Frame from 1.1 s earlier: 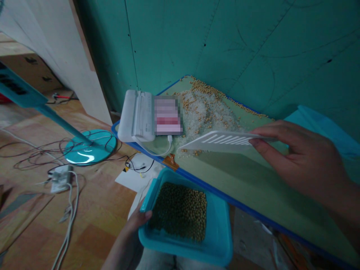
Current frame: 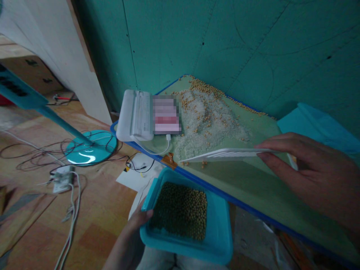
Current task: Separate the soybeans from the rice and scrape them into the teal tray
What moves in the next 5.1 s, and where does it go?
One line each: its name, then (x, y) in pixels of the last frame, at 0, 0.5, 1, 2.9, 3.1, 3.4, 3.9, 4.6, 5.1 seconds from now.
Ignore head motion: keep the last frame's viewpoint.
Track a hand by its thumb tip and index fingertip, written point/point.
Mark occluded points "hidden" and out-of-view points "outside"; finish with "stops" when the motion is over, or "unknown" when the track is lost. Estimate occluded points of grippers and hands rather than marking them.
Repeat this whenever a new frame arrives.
white slotted plastic scraper: (231, 155) (234, 161) (237, 163) (232, 168) (218, 163) (220, 158) (234, 148) (225, 142) (220, 143)
teal tray of beans: (187, 217) (188, 218) (189, 219) hidden (204, 223) (203, 221) (203, 220) (200, 222) (198, 220)
small bunch of soybeans: (200, 163) (205, 168) (208, 169) hidden hidden hidden hidden hidden hidden
right hand: (265, 157)/(256, 154) (269, 163)/(261, 161) (274, 167)/(265, 164) (260, 163)/(252, 158) (238, 153)/(234, 153) (236, 145)/(233, 145) (249, 136)/(247, 136) (237, 126)/(235, 127) (230, 124)/(229, 126)

